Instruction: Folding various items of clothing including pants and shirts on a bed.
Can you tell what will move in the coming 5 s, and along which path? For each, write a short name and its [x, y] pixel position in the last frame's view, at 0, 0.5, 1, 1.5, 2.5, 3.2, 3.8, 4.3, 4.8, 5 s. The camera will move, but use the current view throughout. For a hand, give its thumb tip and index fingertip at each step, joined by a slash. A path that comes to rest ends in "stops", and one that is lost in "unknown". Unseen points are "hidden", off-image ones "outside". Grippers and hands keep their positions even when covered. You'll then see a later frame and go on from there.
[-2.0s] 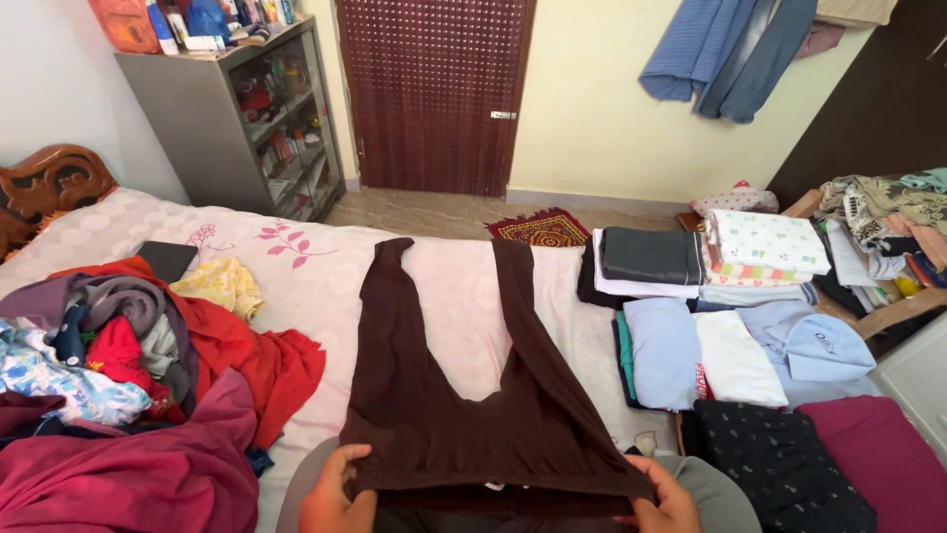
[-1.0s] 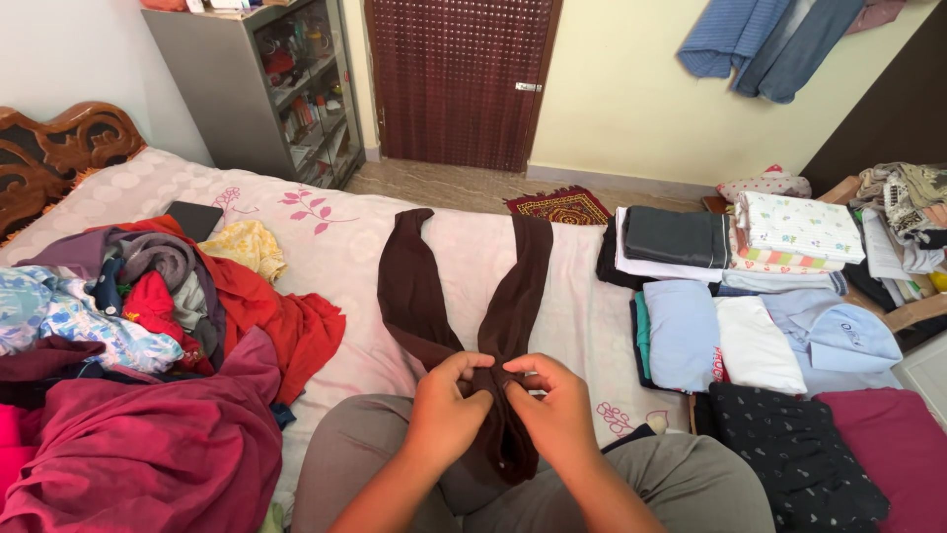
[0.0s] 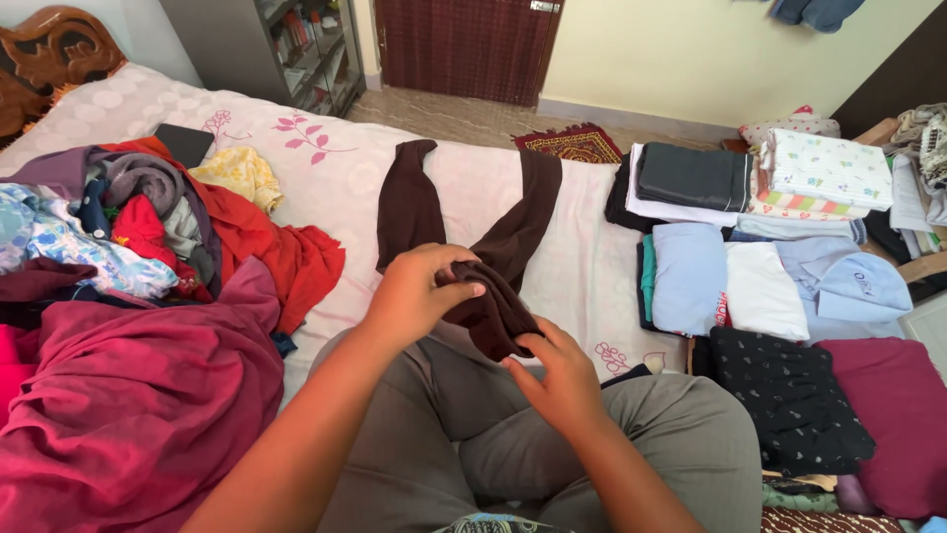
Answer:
dark brown pants: [485, 281] [485, 283] [484, 286] [483, 308] [475, 182] [324, 348] [341, 328] [397, 259] [391, 265] [387, 276]
left hand: [482, 293]/[476, 263] [468, 298]/[467, 271] [437, 323]/[434, 306] [480, 406]/[484, 355] [357, 99]/[356, 90] [146, 193]/[146, 197] [151, 175]/[162, 181] [247, 164]/[245, 173] [239, 181]/[238, 191] [239, 182]/[239, 191]
right hand: [506, 363]/[519, 342] [490, 378]/[502, 341] [513, 380]/[531, 362] [494, 408]/[494, 361] [659, 111]/[662, 96] [480, 309]/[467, 301] [538, 376]/[547, 379] [609, 303]/[604, 287] [590, 299]/[597, 286] [612, 268]/[628, 250]

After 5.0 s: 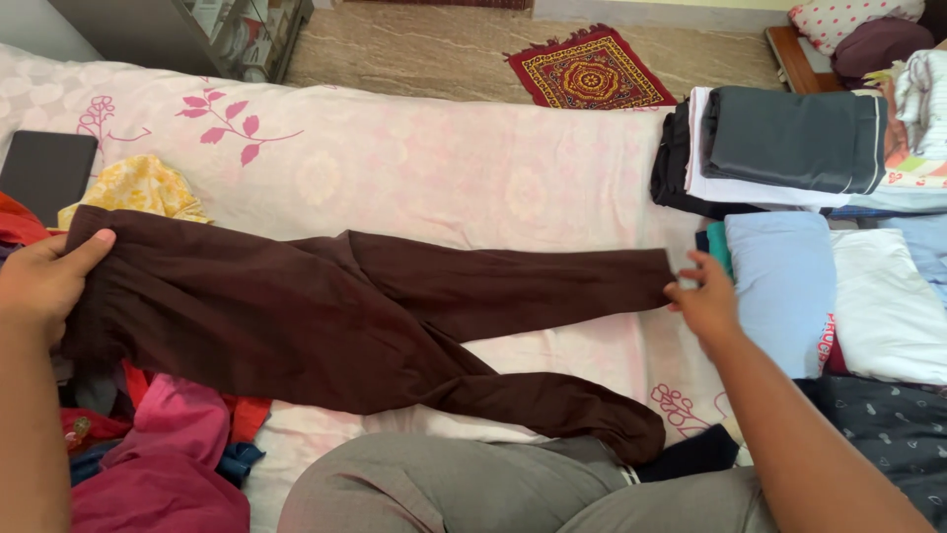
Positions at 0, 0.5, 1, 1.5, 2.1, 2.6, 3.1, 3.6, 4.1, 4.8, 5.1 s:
dark brown pants: [363, 318] [359, 315] [370, 316] [384, 286] [412, 300] [390, 285] [406, 312] [398, 306] [403, 283] [394, 281] [387, 291]
left hand: [105, 233]/[115, 242] [105, 229]/[116, 234] [169, 261]/[122, 248] [475, 331]/[471, 309] [420, 259]/[421, 252] [408, 340]/[415, 326] [387, 302]/[396, 287] [375, 282]/[378, 279] [371, 223]/[370, 214] [355, 252]/[340, 223] [355, 255]/[349, 254]
right hand: [670, 283]/[690, 253] [644, 411]/[647, 410] [635, 404]/[641, 397] [676, 267]/[680, 262] [708, 238]/[709, 229] [674, 365]/[666, 352] [651, 330]/[658, 329] [651, 346]/[650, 336] [684, 279]/[684, 273] [679, 299]/[674, 279] [657, 309]/[659, 276]

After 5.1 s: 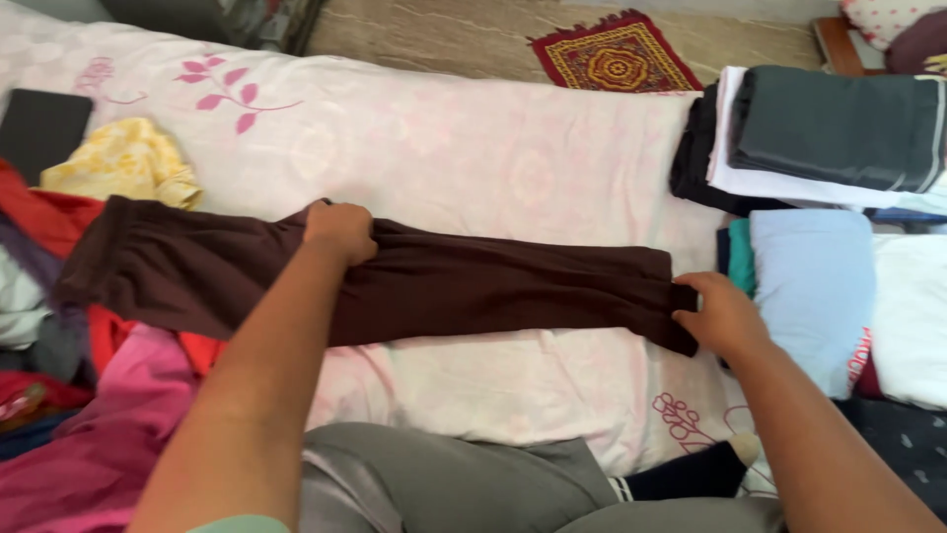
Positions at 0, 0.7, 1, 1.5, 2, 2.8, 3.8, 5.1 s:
dark brown pants: [397, 284] [389, 286] [387, 279] [391, 281] [397, 278] [398, 269] [418, 280] [409, 275]
left hand: [365, 246]/[359, 244] [356, 238]/[353, 233] [350, 209]/[349, 206] [354, 212]/[351, 208] [353, 209]/[351, 207] [372, 212]/[363, 205] [376, 326]/[375, 316] [213, 199]/[219, 192]
right hand: [680, 315]/[684, 280] [680, 302]/[699, 279] [682, 298]/[696, 282] [701, 286]/[710, 275] [720, 268]/[705, 262] [722, 280]/[734, 232] [723, 274]/[738, 236] [663, 277]/[664, 259]

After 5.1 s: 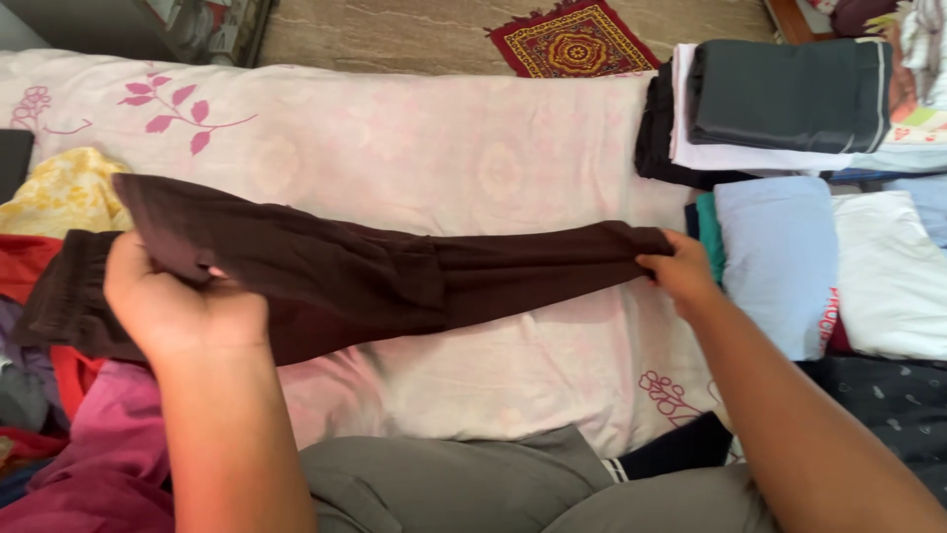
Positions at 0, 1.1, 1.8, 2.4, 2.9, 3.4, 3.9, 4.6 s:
dark brown pants: [377, 281] [335, 285] [343, 286] [350, 282] [356, 302] [388, 290] [395, 280] [487, 287]
left hand: [153, 221]/[158, 213] outside [55, 237]/[57, 231] [74, 221]/[81, 230] [541, 172]/[541, 161] [595, 319]/[596, 284] [214, 382]/[191, 370] [317, 267]/[303, 251]
right hand: [636, 260]/[635, 242] [489, 225]/[494, 225] [629, 281]/[645, 241] [603, 277]/[600, 238] [667, 194]/[603, 179] [711, 211]/[703, 203] [652, 246]/[664, 235] [786, 222]/[797, 209]

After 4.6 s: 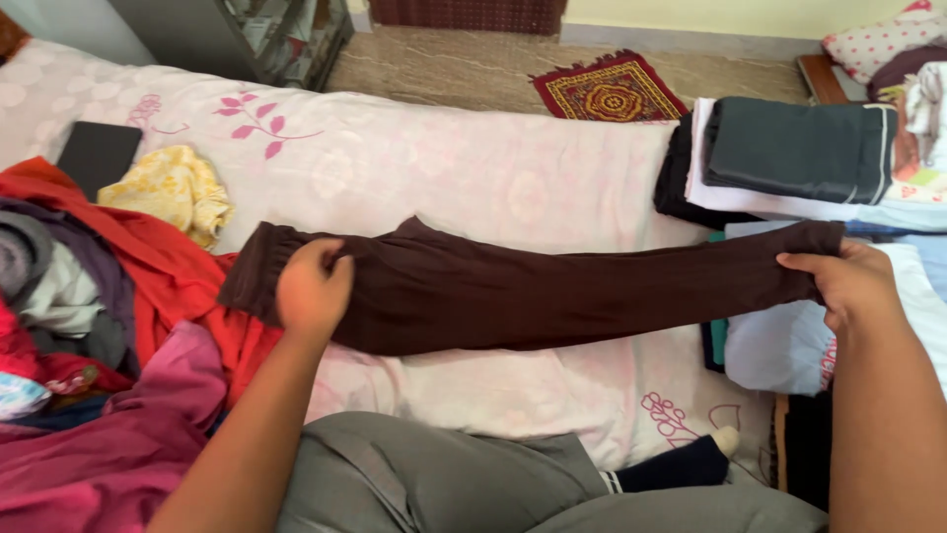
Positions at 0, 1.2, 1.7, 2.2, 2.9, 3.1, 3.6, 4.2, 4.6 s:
dark brown pants: [496, 293] [410, 310] [403, 299] [453, 297] [518, 312] [520, 311] [497, 319] [473, 304] [470, 307]
left hand: [348, 260]/[338, 246] [365, 257]/[393, 271] [300, 253]/[260, 236] [347, 279]/[290, 265] [396, 292]/[383, 307] [410, 287]/[392, 284] [504, 263]/[523, 276] [494, 268]/[484, 269] [494, 263]/[498, 280]
right hand: [781, 257]/[793, 247] [379, 224]/[382, 201] [502, 268]/[534, 256] [552, 273]/[560, 254] [632, 303]/[634, 296] [628, 286]/[640, 270] [528, 283]/[547, 256] [486, 320]/[499, 265] [506, 313]/[506, 276]

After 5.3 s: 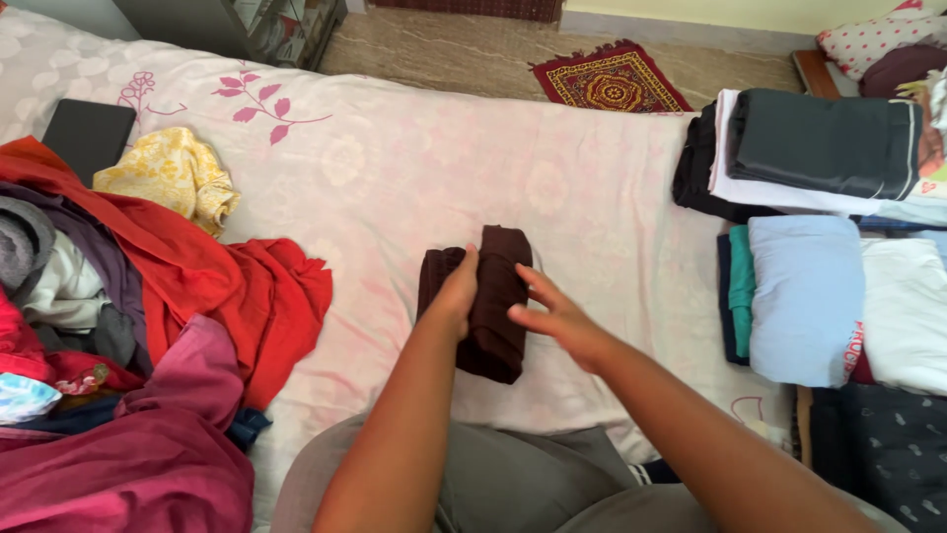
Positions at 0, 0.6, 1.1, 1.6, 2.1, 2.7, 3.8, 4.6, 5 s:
dark brown pants: [481, 303] [443, 303] [471, 307] [467, 304] [467, 303] [522, 314] outside outside outside
left hand: [469, 244]/[492, 265] [468, 268]/[468, 247] [474, 237]/[455, 211] [501, 251]/[497, 252] [474, 238]/[452, 232] [470, 273]/[457, 293] [916, 354]/[882, 342] outside/[917, 401] [793, 497]/[751, 469]
right hand: [514, 310]/[519, 268] [416, 356]/[424, 303] [492, 360]/[505, 342] [493, 368]/[503, 375] [487, 355]/[508, 339] [562, 300]/[559, 300] outside outside outside

